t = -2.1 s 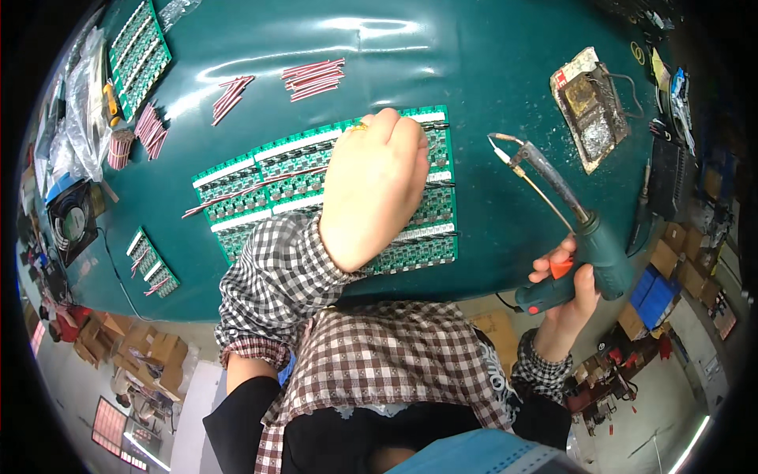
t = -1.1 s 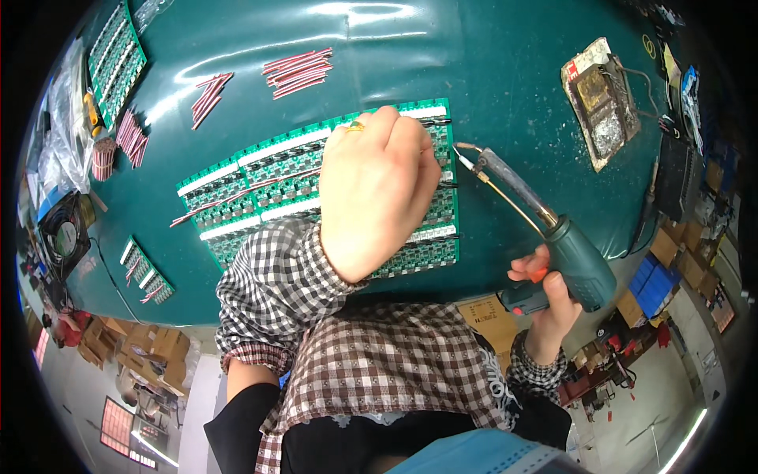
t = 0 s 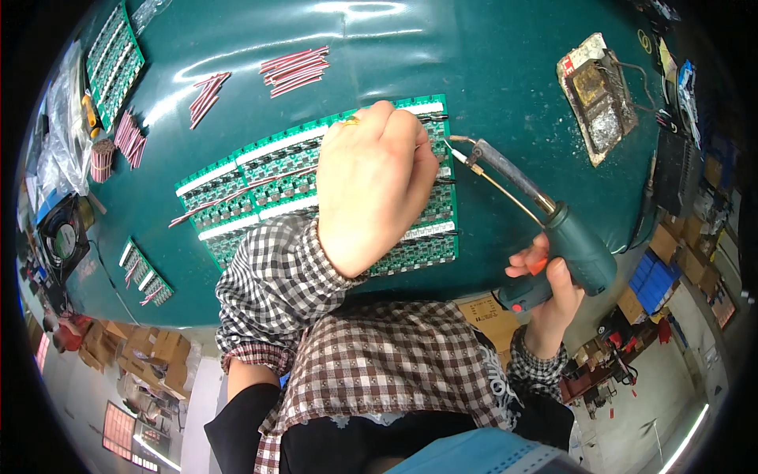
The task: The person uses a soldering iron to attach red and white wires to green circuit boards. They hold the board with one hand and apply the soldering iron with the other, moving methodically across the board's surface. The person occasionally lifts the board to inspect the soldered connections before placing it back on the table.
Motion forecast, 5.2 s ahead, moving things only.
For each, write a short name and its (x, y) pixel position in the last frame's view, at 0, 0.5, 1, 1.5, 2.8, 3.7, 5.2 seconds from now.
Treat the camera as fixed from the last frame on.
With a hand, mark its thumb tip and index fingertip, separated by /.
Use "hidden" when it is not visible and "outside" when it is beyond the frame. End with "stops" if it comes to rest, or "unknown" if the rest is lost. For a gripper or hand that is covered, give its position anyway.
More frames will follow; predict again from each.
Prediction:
right hand: (556, 258)/(540, 233) (577, 250)/(546, 235) (551, 262)/(539, 234) (538, 264)/(536, 233) (539, 265)/(538, 236) (536, 270)/(535, 240) (530, 271)/(533, 239)

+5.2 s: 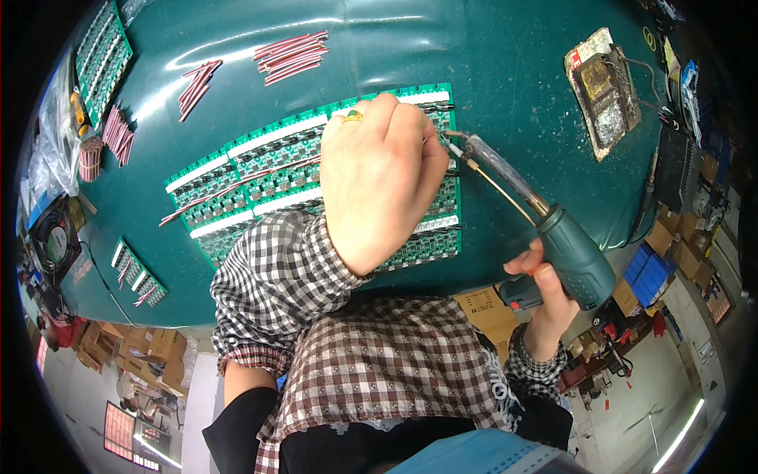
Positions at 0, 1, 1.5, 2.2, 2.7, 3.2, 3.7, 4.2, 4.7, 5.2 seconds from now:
green soldering gun: (559, 229) (558, 229) (557, 232) (561, 231) (577, 228) (585, 210) (587, 204) (585, 199) (613, 207) (612, 205)
green circuit board panel: (409, 178) (409, 178) (409, 178) (409, 178) (409, 178) (409, 178) (409, 178) (409, 178) (402, 175) (459, 205)
short red and white wire: hidden hidden hidden hidden hidden (414, 140) (409, 132) (405, 126) (401, 120) (471, 150)
right hand: (536, 268)/(538, 234) (535, 270)/(537, 236) (532, 270)/(536, 236) (539, 270)/(538, 238) (568, 259)/(552, 229) (592, 228)/(566, 210) (594, 223)/(568, 207) (592, 219)/(566, 203) (614, 221)/(597, 205) (617, 221)/(601, 201)

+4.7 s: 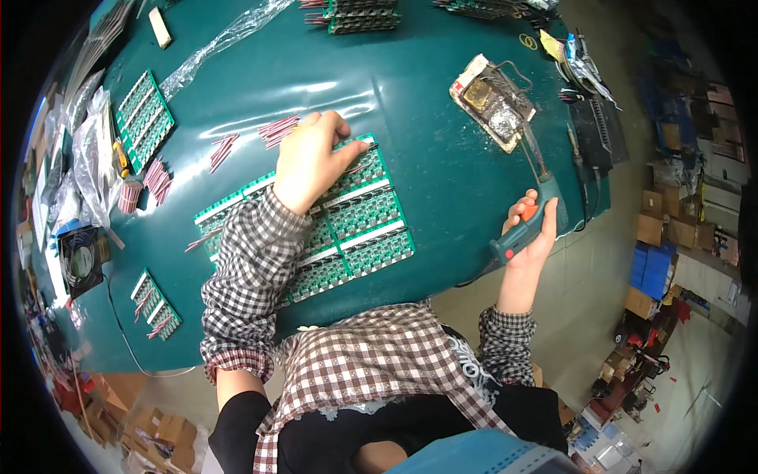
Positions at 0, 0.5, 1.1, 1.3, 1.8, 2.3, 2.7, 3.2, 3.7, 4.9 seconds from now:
green soldering gun: (546, 191) (544, 189) (540, 178) (539, 179) (538, 181) (539, 181) (539, 181) (544, 182) (576, 174) (563, 155)
green circuit board panel: (360, 209) (383, 196) (341, 275) (335, 263) (333, 247) (335, 242) (333, 241) (336, 225) (382, 210) (378, 208)
short red and white wire: (353, 171) (383, 162) (332, 249) (329, 242) (327, 229) (328, 221) (326, 220) (320, 216) (342, 221) (348, 219)
left hand: (359, 147)/(341, 135) (367, 127)/(357, 119) (291, 202)/(287, 189) (292, 196)/(289, 187) (296, 186)/(295, 183) (298, 182)/(300, 183) (299, 182)/(300, 182) (291, 179)/(284, 173) (266, 211)/(264, 183) (276, 211)/(291, 191)
right hand: (553, 202)/(532, 196) (554, 199)/(532, 190) (550, 194)/(528, 185) (550, 195)/(528, 187) (552, 197)/(528, 191) (552, 197)/(528, 191) (552, 196)/(528, 191) (561, 208)/(535, 194) (525, 222)/(559, 179) (509, 210)/(544, 162)

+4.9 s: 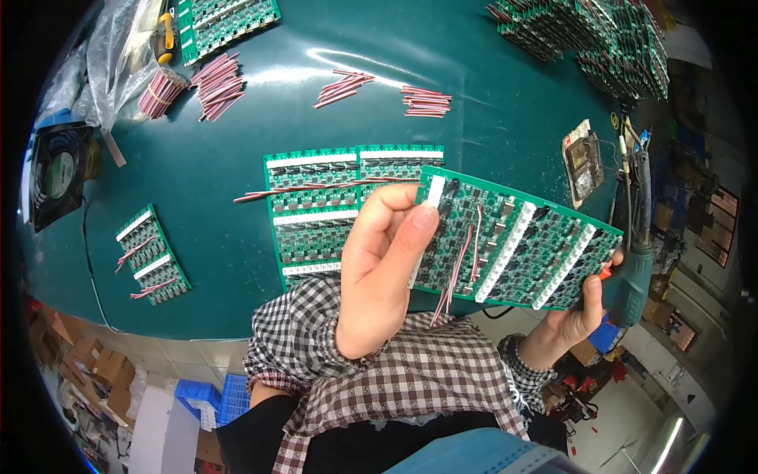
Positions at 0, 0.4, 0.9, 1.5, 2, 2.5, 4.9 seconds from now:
green soldering gun: (637, 258) (637, 259) (629, 261) (566, 258) (577, 238) (577, 248) (536, 251)
green circuit board panel: (512, 246) (512, 247) (523, 259) (468, 228) (471, 215) (453, 218) (463, 231)
short red and white wire: (476, 243) (477, 243) (479, 242) hidden hidden hidden (478, 187)
left hand: (419, 212)/(436, 192) (424, 209)/(437, 190) (434, 210)/(444, 193) (503, 150)/(488, 139) (510, 141)/(495, 122) (484, 154)/(479, 139) (426, 161)/(442, 129)
right hand: (587, 279)/(619, 251) (588, 280)/(619, 252) (591, 284)/(608, 260) (591, 262)/(585, 248) (586, 241)/(578, 226) (579, 257)/(569, 242) (534, 269)/(516, 251)

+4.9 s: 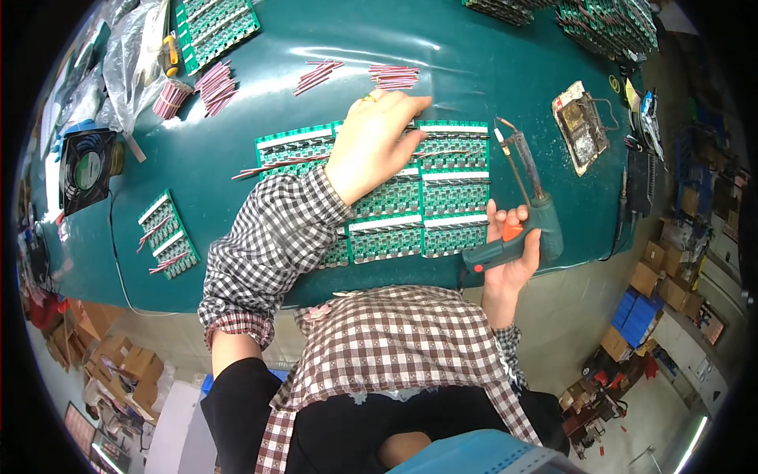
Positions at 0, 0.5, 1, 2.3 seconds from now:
green soldering gun: (540, 214) (541, 206) (544, 206) (710, 329)
left hand: (418, 133)/(427, 102) (420, 130)/(433, 101) (252, 206)/(231, 186) (292, 97)/(289, 90)
right hand: (540, 233)/(521, 217) (541, 224)/(523, 208) (544, 224)/(526, 209) (703, 332)/(704, 307)

